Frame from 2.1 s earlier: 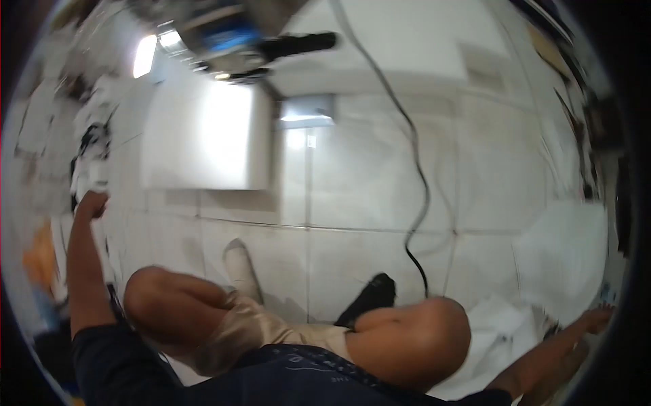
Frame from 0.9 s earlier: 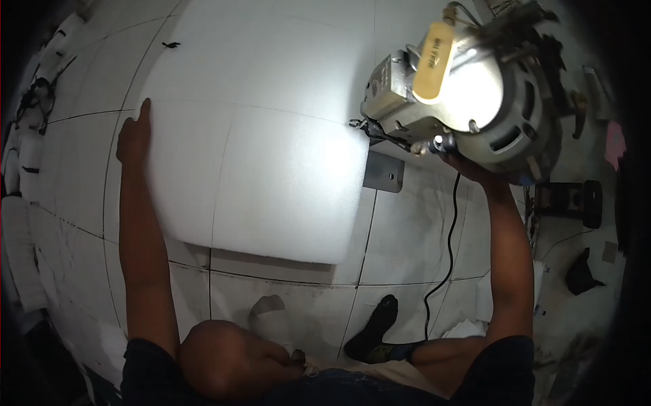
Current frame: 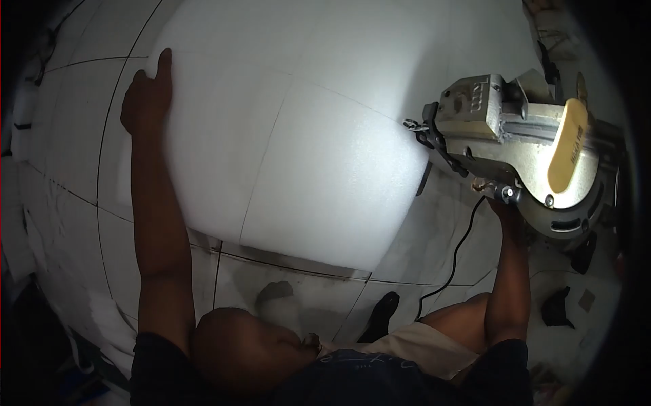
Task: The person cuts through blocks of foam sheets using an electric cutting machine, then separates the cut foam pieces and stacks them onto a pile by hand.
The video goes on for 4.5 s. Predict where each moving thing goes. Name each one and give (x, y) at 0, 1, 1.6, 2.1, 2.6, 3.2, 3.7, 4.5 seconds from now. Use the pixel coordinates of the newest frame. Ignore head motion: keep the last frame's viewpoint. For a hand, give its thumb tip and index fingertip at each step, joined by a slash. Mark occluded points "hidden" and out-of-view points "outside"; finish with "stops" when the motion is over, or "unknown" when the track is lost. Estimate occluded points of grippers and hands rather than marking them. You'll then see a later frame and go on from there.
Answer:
electric cutting machine with blue and silver motor: (529, 157) (526, 152) (526, 149) (518, 147) (510, 144) (508, 138) (507, 134) (485, 112)
black power cord: (455, 259) (453, 255) (450, 257) (448, 258) (443, 257) (441, 253) (438, 257) (429, 252)
left hand: (169, 54)/(140, 78) (198, 49)/(163, 73) (225, 48)/(186, 73) (258, 50)/(216, 72) (293, 60)/(245, 78) (315, 68)/(264, 79) (328, 75)/(276, 82) (347, 86)/(301, 93)
right hand: (492, 187)/(496, 173) (483, 182)/(485, 179) (477, 181)/(478, 171) (479, 180)/(473, 167) (463, 180)/(470, 170) (460, 176)/(471, 165) (464, 176)/(475, 164) (453, 175)/(463, 160)

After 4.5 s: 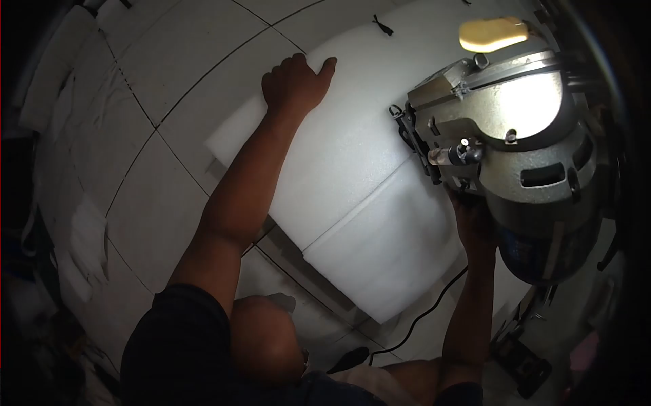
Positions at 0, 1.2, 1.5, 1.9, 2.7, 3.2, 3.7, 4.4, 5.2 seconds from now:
electric cutting machine with blue and silver motor: (514, 142) (530, 166) (530, 165) (532, 163) (537, 166) (536, 169) (538, 175) (530, 161) (524, 164)
black power cord: (427, 313) (430, 306) (427, 308) (424, 309) (419, 313) (415, 319) (419, 325) (429, 320) (429, 347)
left hand: (332, 64)/(298, 70) (310, 93)/(275, 97) (319, 102)/(282, 102) (327, 113)/(284, 97) (342, 136)/(299, 114) (355, 149)/(310, 122) (362, 160)/(319, 132) (373, 174)/(333, 149) (386, 192)/(344, 172)
right hand: (456, 199)/(468, 177) (461, 210)/(467, 196) (460, 211)/(468, 200) (457, 213)/(471, 199) (453, 211)/(469, 203) (458, 212)/(475, 206) (454, 214)/(474, 207) (451, 212)/(474, 206) (452, 218)/(485, 202)

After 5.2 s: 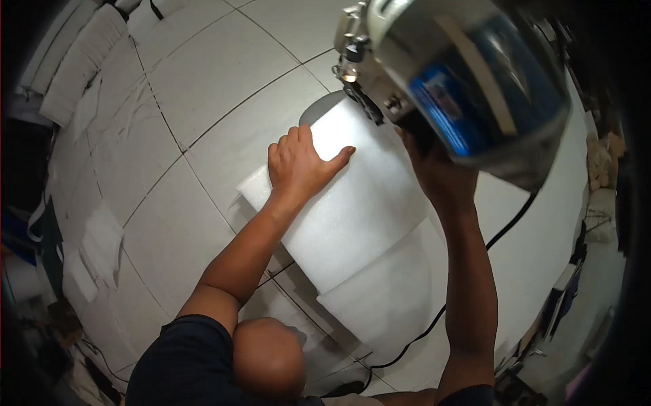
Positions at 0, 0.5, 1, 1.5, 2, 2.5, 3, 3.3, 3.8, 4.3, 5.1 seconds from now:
electric cutting machine with blue and silver motor: (448, 66) (459, 63) (460, 96) stops
square block of white foam sheets: (381, 294) (381, 294) (381, 294) (398, 291) (409, 300) (392, 355) outside hidden hidden hidden hidden
square block of white foam sheets: (346, 203) (346, 203) (346, 203) (318, 187) (332, 185) (333, 212) (330, 227) (331, 251) (330, 309) (404, 331) (588, 334)
black power cord: (437, 317) (512, 287) (514, 405) stops
left hand: (348, 154)/(308, 143) (365, 173)/(317, 154) (242, 164)/(240, 141) (272, 262)/(289, 244) (300, 255)/(309, 238) (297, 272)/(321, 261) (293, 287)/(314, 277) (306, 315)/(323, 297) (339, 386)/(344, 356) unknown
right hand: (401, 132)/(425, 106) (423, 214)/(473, 164) outside/(393, 398) (432, 361)/(419, 346) (435, 376)/(438, 343) outside/(441, 374) unknown

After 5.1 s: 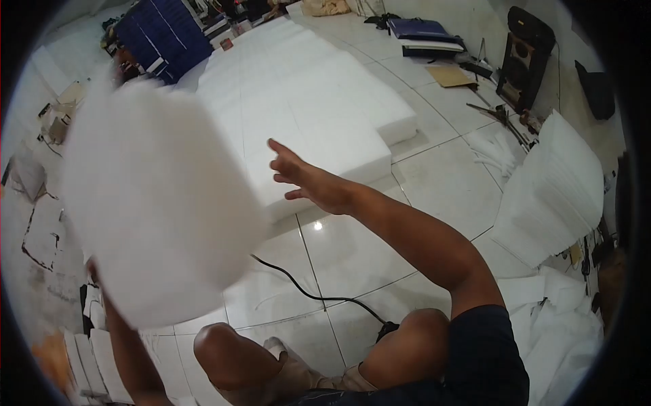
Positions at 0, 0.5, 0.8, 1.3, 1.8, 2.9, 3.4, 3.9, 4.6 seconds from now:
electric cutting machine with blue and silver motor: (133, 229) (133, 229) (133, 229) (133, 229) (133, 229) (133, 229) (133, 229) (145, 245) (169, 228)
square block of white foam sheets: (158, 203) (349, 185) (362, 187) (567, 60) (591, 139) hidden hidden hidden hidden
black power cord: (305, 294) (305, 294) (305, 294) (305, 294) (305, 294) (305, 294) (305, 294) (305, 294) (251, 268)
left hand: (102, 254)/(120, 235) (281, 189)/(296, 186) (294, 174)/(305, 177) (232, 135)/(251, 131) (242, 166)/(245, 159) (237, 359)/(231, 360) (226, 372)/(215, 377) (225, 371)/(214, 377) (223, 371)/(210, 376)
right hand: (280, 158)/(276, 145) (410, 213)/(418, 179) (421, 221)/(405, 193) unknown

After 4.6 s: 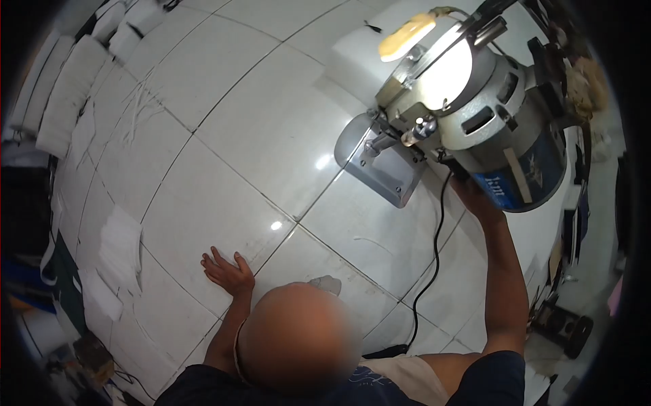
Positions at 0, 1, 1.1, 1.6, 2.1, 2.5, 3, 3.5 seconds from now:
electric cutting machine with blue and silver motor: (473, 117) (535, 226) (533, 227) (549, 310) (538, 341) (532, 354) (537, 342) (544, 331)
black power cord: (437, 244) (426, 277) (431, 306) (429, 363) (457, 364) (493, 363) (521, 369) (521, 369)
left hand: (236, 256)/(212, 249) (442, 303)/(439, 277) (443, 322)/(449, 306) (425, 359)/(428, 365) (441, 357)/(447, 360) (454, 344)/(462, 344) (539, 242)/(540, 232) (515, 230)/(519, 216)
right hand: (460, 175)/(465, 162) (495, 253)/(496, 243) (492, 254)/(497, 241) (511, 310)/(525, 303) (504, 345)/(506, 346) (500, 346)/(503, 353) (506, 337)/(507, 335) (514, 322)/(517, 323)

